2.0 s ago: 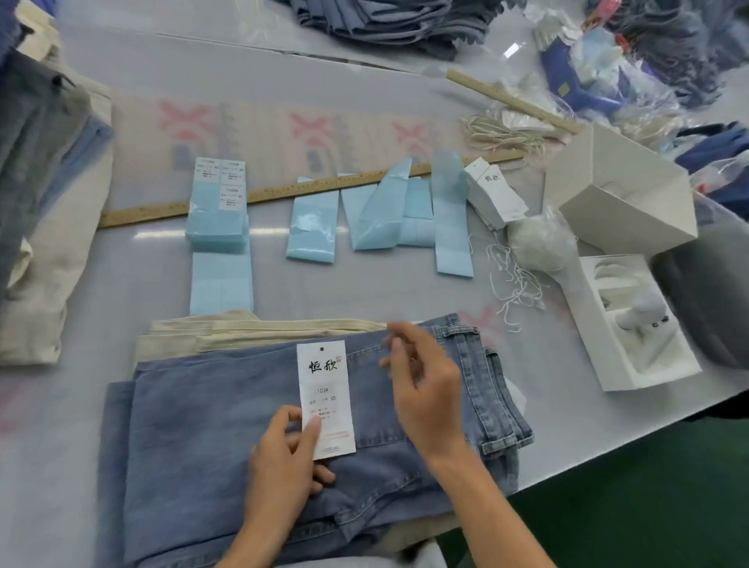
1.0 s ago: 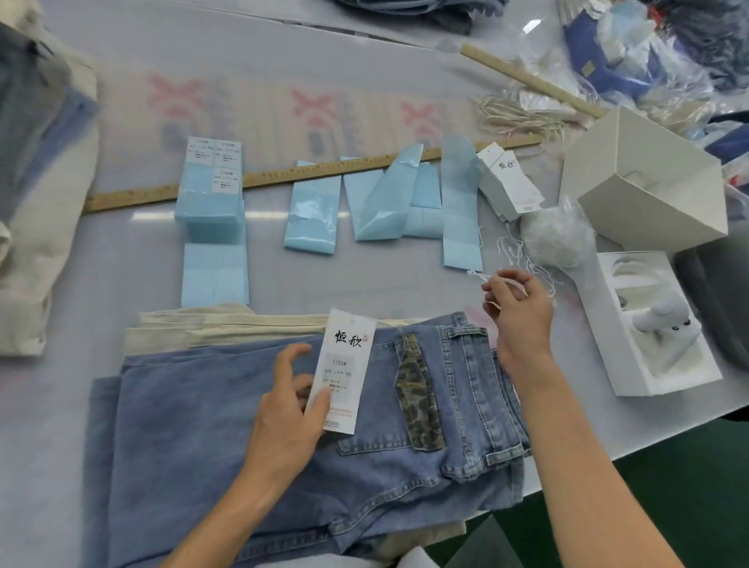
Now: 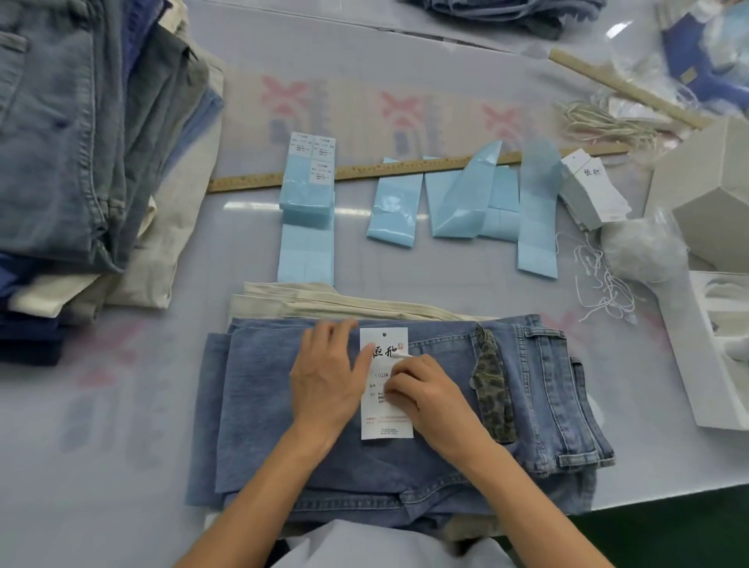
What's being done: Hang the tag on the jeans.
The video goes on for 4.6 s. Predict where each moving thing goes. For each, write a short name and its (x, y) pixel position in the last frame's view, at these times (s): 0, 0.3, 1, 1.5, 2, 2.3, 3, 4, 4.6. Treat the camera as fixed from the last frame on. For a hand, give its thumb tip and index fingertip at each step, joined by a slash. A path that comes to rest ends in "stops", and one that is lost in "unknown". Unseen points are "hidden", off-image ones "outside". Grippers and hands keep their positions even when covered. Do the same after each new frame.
white paper hang tag: (385, 383) (383, 380) (393, 385) (391, 401) (395, 410) (383, 417) (571, 441) (546, 430) (509, 360)
white tag string: (399, 357) (397, 352) hidden hidden (363, 337) (366, 327) (561, 353) (544, 333) (561, 362)
left hand: (371, 344)/(356, 327) (379, 335)/(377, 332) (358, 334)/(380, 336) (367, 346)/(378, 345) (357, 336)/(357, 342) (352, 318)/(354, 326) (543, 337)/(534, 328) (528, 326)/(537, 328) (527, 311)/(529, 311)
right hand: (391, 390)/(392, 388) (410, 359)/(404, 352) (387, 343)/(382, 341) (383, 344)/(378, 343) (366, 342)/(357, 341) (372, 338)/(371, 348) (560, 364)/(555, 373) (539, 343)/(538, 326) (572, 351)/(562, 339)

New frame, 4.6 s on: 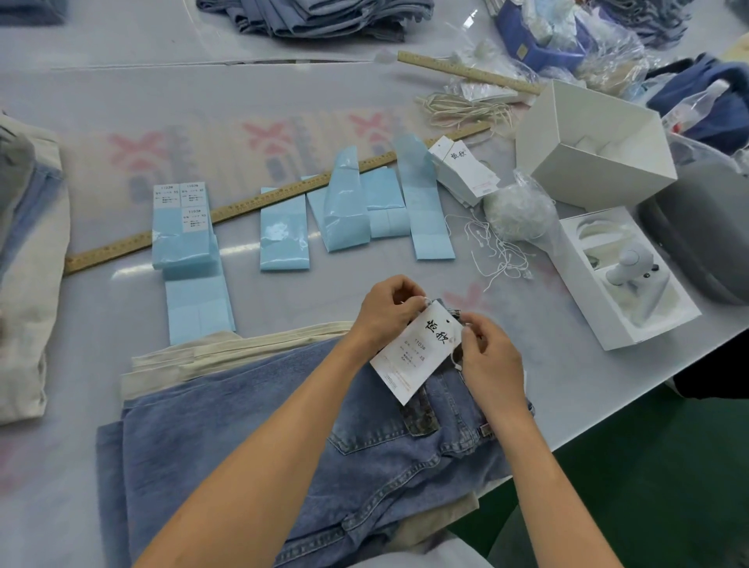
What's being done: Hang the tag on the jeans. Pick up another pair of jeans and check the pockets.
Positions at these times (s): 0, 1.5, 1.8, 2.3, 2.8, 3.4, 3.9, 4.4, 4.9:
white paper hang tag: (417, 351) (442, 376) (445, 376) (446, 377) (454, 379) (445, 364) (394, 394) hidden hidden
white tag string: (456, 340) (467, 319) (457, 311) (459, 321) (456, 323) (440, 322) (440, 322) hidden hidden
left hand: (421, 301)/(421, 301) (457, 317)/(461, 314) (458, 320)/(456, 306) (462, 321)/(447, 304) (464, 325)/(445, 323) (365, 352)/(368, 341) (335, 402)/(344, 396) outside outside
right hand: (466, 326)/(456, 317) (472, 325)/(473, 316) (467, 323)/(468, 315) (463, 323)/(464, 315) (459, 327)/(461, 320) (455, 373)/(475, 343) (410, 409)/(412, 402) (299, 354)/(289, 352) outside

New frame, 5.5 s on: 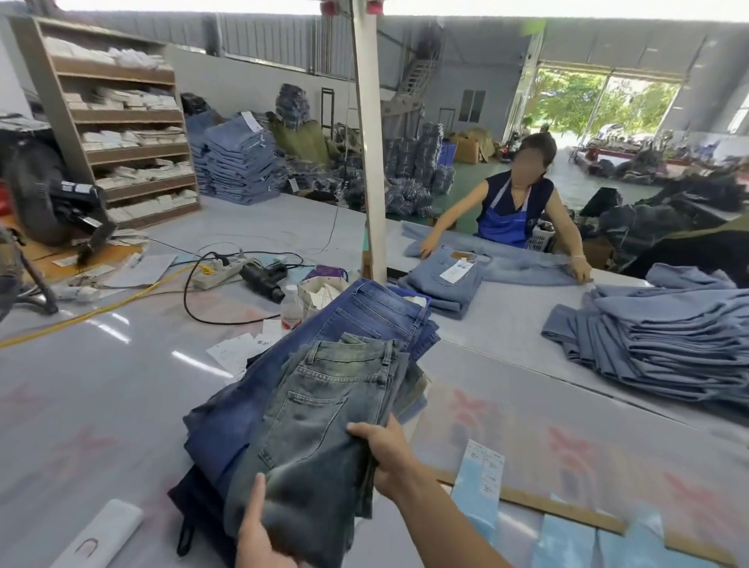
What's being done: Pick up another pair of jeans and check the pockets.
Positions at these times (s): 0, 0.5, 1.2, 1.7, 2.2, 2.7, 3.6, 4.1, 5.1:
faded gray-green jeans: (316, 439) (541, 450) outside outside outside outside outside outside outside
left hand: (270, 446)/(296, 469) (505, 423)/(490, 419) outside outside outside outside outside outside outside
right hand: (346, 432)/(354, 411) (603, 430)/(616, 414) outside outside outside outside outside outside outside

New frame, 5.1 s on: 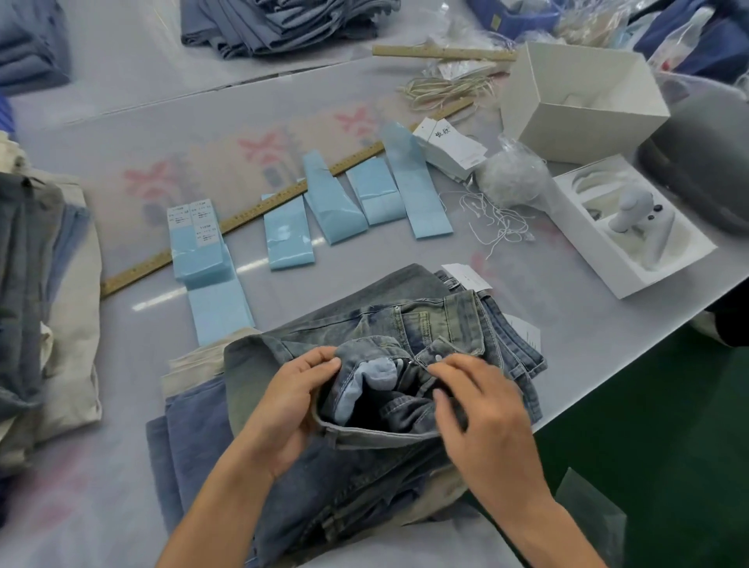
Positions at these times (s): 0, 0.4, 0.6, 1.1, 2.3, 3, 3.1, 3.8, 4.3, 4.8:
faded gray-green jeans: (363, 381) (364, 384) (362, 389) (362, 395) (360, 407) (361, 409) (361, 409) (361, 404) (370, 390) (367, 399)
left hand: (341, 361)/(354, 357) (484, 377)/(473, 358) (411, 331)/(396, 340) (373, 356)/(399, 309) (429, 335)/(418, 295) (430, 329)/(419, 297) (434, 330)/(420, 297) (386, 355)/(359, 357) (415, 322)/(408, 297) (381, 378)/(397, 346)
right hand: (438, 398)/(431, 370) (512, 389)/(503, 390) (487, 387)/(476, 379) (425, 327)/(427, 292) (435, 334)/(431, 328) (425, 347)/(435, 327) (425, 348)/(435, 326) (448, 393)/(445, 373) (448, 426)/(449, 308) (444, 412)/(441, 370)

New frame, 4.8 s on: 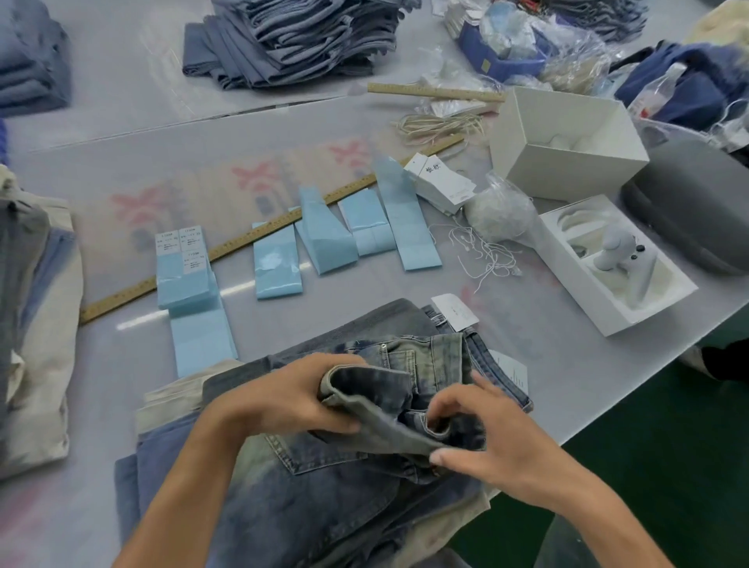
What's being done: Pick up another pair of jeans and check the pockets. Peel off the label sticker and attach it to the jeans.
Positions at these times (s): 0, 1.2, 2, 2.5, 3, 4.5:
faded gray-green jeans: (351, 433) (357, 422) (357, 391) stops
short folded blue label strip: (276, 260) (276, 260) (276, 260) (276, 260) (272, 252) (244, 212)
left hand: (361, 423)/(379, 390) (214, 419)/(209, 418) (218, 417)/(194, 384) (247, 324)/(245, 315) (280, 269)/(252, 267) (225, 191)/(224, 191)
right hand: (425, 463)/(424, 417) (414, 382)/(436, 325) (394, 325)/(398, 276) (374, 327)/(390, 337) (372, 306)/(366, 320) (343, 297)/(346, 289)

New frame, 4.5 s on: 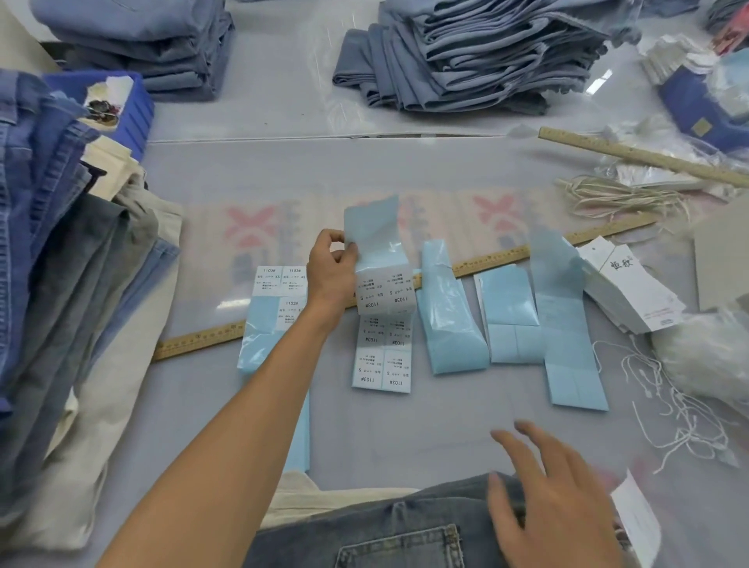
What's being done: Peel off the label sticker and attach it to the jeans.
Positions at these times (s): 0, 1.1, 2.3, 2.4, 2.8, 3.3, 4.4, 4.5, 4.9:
short folded blue label strip: (382, 305) (427, 328) stops
long curled blue label strip: (449, 314) (449, 314) (473, 291) (468, 288) (447, 264) (431, 287) stops
left hand: (351, 244)/(351, 244) (358, 352)/(361, 323) (465, 306)/(455, 308) (468, 286)/(456, 293) (463, 289)/(442, 280) (444, 284)/(430, 266) (449, 299)/(444, 286) (451, 297)/(443, 279) (439, 292)/(433, 278)
right hand: (493, 480)/(488, 446) (466, 319)/(492, 300) (492, 274)/(495, 264) (482, 253)/(493, 242) (454, 227)/(458, 223) (465, 300)/(465, 283) (458, 301)/(461, 292) (456, 304)/(459, 295) (454, 304)/(452, 299)

